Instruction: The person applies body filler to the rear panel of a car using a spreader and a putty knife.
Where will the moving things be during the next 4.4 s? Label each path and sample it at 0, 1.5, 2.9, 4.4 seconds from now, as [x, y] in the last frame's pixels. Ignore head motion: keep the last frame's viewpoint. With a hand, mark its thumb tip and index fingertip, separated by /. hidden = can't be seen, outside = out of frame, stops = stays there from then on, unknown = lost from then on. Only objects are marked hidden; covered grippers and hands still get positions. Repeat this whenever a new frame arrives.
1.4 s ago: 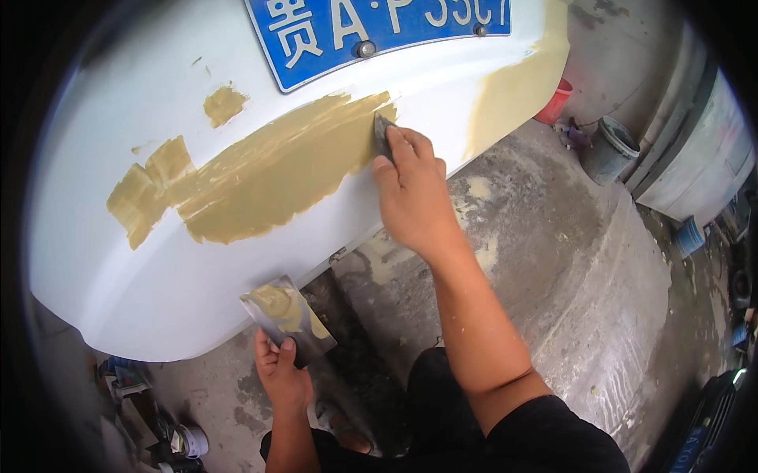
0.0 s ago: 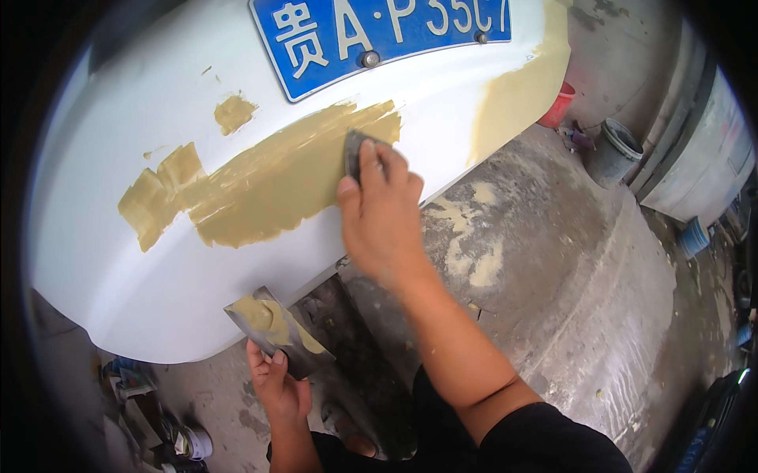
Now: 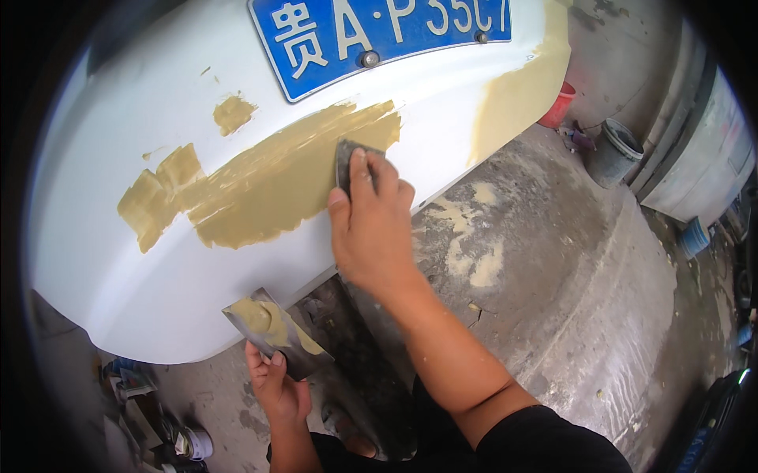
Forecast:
small grey metal spreader: [358, 166] [326, 343] [484, 318] [562, 177]
wide steel putty knife with filler: [277, 332] [285, 330] [442, 315] [489, 230]
left hand: [279, 354]/[259, 321] [285, 353]/[268, 320] [443, 342]/[444, 310] [483, 240]/[471, 225]
right hand: [340, 196]/[363, 155] [351, 374]/[322, 343] [494, 321]/[492, 299] [562, 200]/[556, 167]

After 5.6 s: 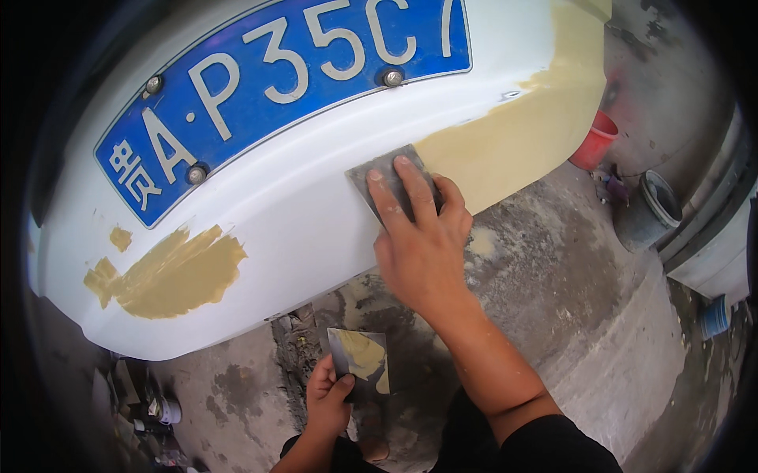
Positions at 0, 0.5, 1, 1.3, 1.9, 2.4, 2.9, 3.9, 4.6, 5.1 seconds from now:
small grey metal spreader: [392, 184] [389, 185] [394, 229] [397, 250] [403, 271] [403, 291] [376, 202] [436, 244] [409, 312] [459, 190]
wide steel putty knife with filler: [359, 362] [349, 361] [332, 352] [328, 353] [327, 353] [309, 345] [316, 347] [318, 350] [340, 318] [343, 312]
left hand: [349, 379]/[343, 352] [342, 377]/[336, 350] [326, 367]/[317, 340] [321, 368]/[313, 342] [320, 370]/[311, 342] [308, 362]/[292, 335] [313, 364]/[299, 339] [315, 367]/[299, 340] [345, 346]/[321, 314] [342, 333]/[323, 303]
right hand: [397, 233]/[377, 180] [395, 234]/[372, 180] [396, 266]/[380, 223] [399, 283]/[385, 247] [405, 301]/[395, 271] [404, 332]/[385, 297] [377, 249]/[367, 189] [421, 273]/[431, 235] [411, 346]/[403, 318] [460, 230]/[452, 184]

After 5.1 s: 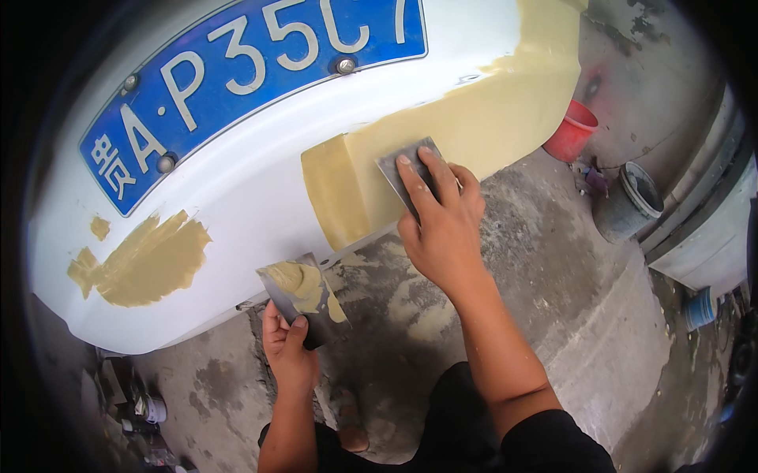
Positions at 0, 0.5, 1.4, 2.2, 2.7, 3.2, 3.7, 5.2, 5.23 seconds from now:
small grey metal spreader: [412, 173] [377, 158] [381, 143] [377, 174] [386, 221] [390, 247] [372, 265] [380, 259] [379, 261]
right hand: [415, 213]/[404, 167] [386, 199]/[365, 154] [392, 188]/[371, 138] [382, 214]/[365, 171] [388, 250]/[373, 218] [391, 269]/[382, 243] [384, 301]/[371, 270] [376, 279]/[380, 246] [376, 284]/[379, 250]

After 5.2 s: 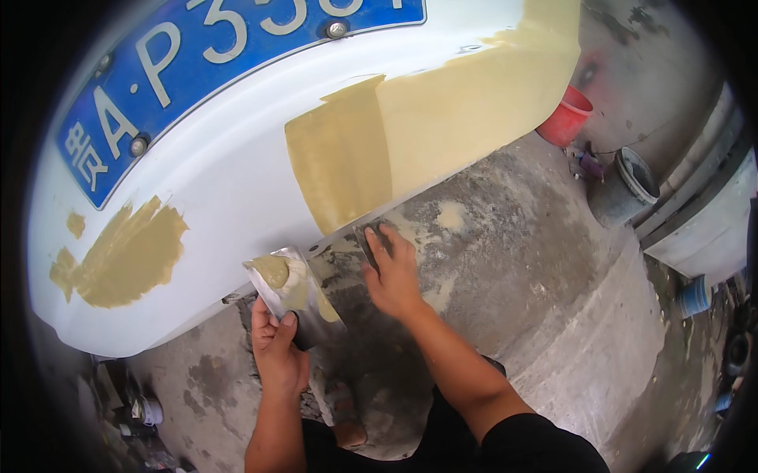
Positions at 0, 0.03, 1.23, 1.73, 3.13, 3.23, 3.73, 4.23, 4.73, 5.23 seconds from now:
small grey metal spreader: [373, 244] [373, 246] [413, 287] [464, 135] [405, 119] [413, 122] [401, 135] [404, 193] [408, 219] [418, 199]
wide steel putty knife with filler: [293, 296] [292, 296] [375, 269] [365, 272] [370, 279] [368, 282] [356, 280] [332, 285] [333, 284] [320, 276]
left hand: [291, 316]/[275, 285] [291, 316]/[275, 285] [383, 314]/[362, 270] [361, 299]/[347, 257] [364, 306]/[359, 269] [362, 306]/[356, 270] [350, 307]/[341, 269] [329, 311]/[312, 273] [330, 312]/[314, 273] [324, 307]/[300, 264]
right hand: [370, 265]/[373, 230] [369, 270]/[372, 234] [425, 319]/[417, 292] [459, 178]/[460, 135] [403, 156]/[396, 114] [411, 159]/[403, 116] [398, 173]/[389, 134] [399, 221]/[392, 191] [404, 245]/[400, 218] [418, 241]/[416, 205]

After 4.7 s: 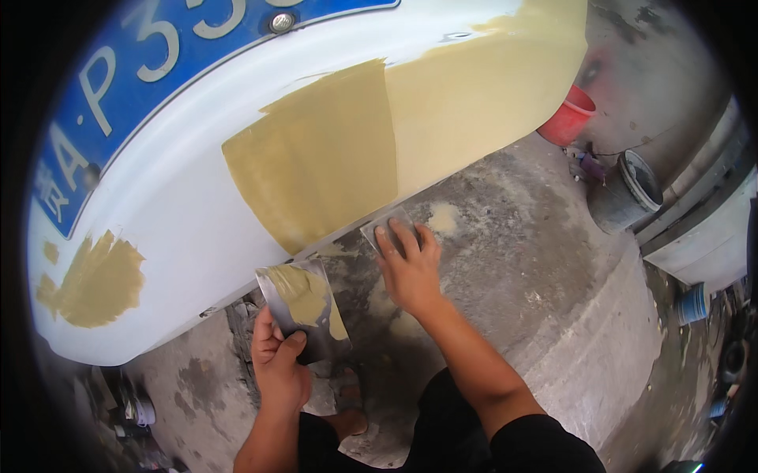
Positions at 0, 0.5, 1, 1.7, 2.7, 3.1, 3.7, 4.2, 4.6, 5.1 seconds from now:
small grey metal spreader: [390, 234] [396, 219] [350, 125] [377, 204] [384, 304] [382, 278] [451, 121] [426, 103] [421, 103] [429, 80]
wide steel putty knife with filler: [303, 310] [285, 305] [283, 303] [277, 310] [299, 304] [314, 289] [312, 291] [317, 297] stops
left hand: [301, 340]/[284, 297] [290, 340]/[266, 291] [285, 335]/[263, 290] [279, 339]/[256, 298] [298, 335]/[276, 289] [320, 324]/[292, 280] [313, 321]/[292, 279] [316, 326]/[297, 283] stops
right hand: [385, 261]/[380, 233] [395, 267]/[392, 227] [337, 171]/[342, 110] [370, 236]/[370, 196] [379, 322]/[370, 281] [390, 324]/[379, 295] [448, 166]/[450, 117] [422, 142]/[418, 96] [418, 143]/[413, 95] [424, 129]/[420, 80]

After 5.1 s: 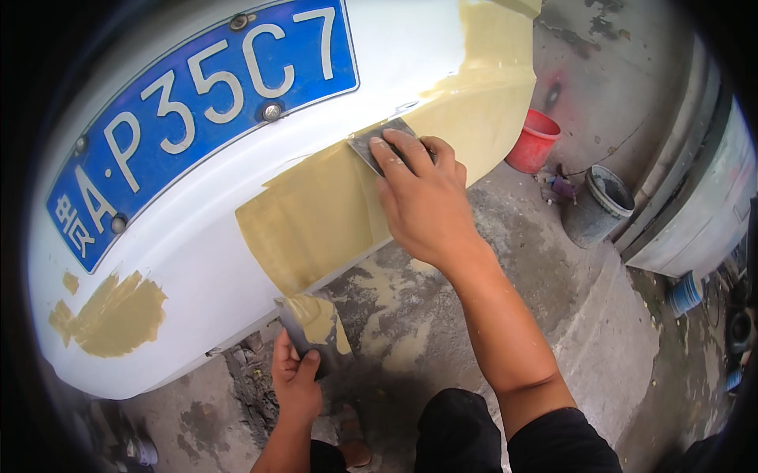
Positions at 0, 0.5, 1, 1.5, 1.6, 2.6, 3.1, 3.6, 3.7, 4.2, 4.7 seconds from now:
small grey metal spreader: [386, 148] [381, 147] [384, 199] [388, 242] [389, 246] [416, 151] [358, 182] [357, 221] [374, 246] [368, 315] [376, 178]
wide steel putty knife with filler: [315, 331] [318, 332] [312, 332] [304, 336] [303, 337] [302, 333] [298, 337] [295, 336] [291, 334] [274, 324] [284, 333]
left hand: [316, 353]/[299, 319] [318, 354]/[301, 320] [313, 357]/[297, 323] [306, 362]/[286, 329] [305, 362]/[286, 329] [303, 360]/[281, 323] [300, 362]/[278, 325] [301, 359]/[276, 323] [299, 357]/[271, 321] [290, 354]/[261, 323] [292, 356]/[264, 323]
right hand: [386, 187]/[379, 148] [385, 182]/[379, 145] [384, 230]/[376, 198] [384, 267]/[378, 242] [384, 270]/[378, 246] [406, 177]/[416, 139] [357, 210]/[365, 163] [356, 254]/[359, 212] [372, 283]/[370, 244] [383, 342]/[368, 319] [373, 210]/[368, 173]

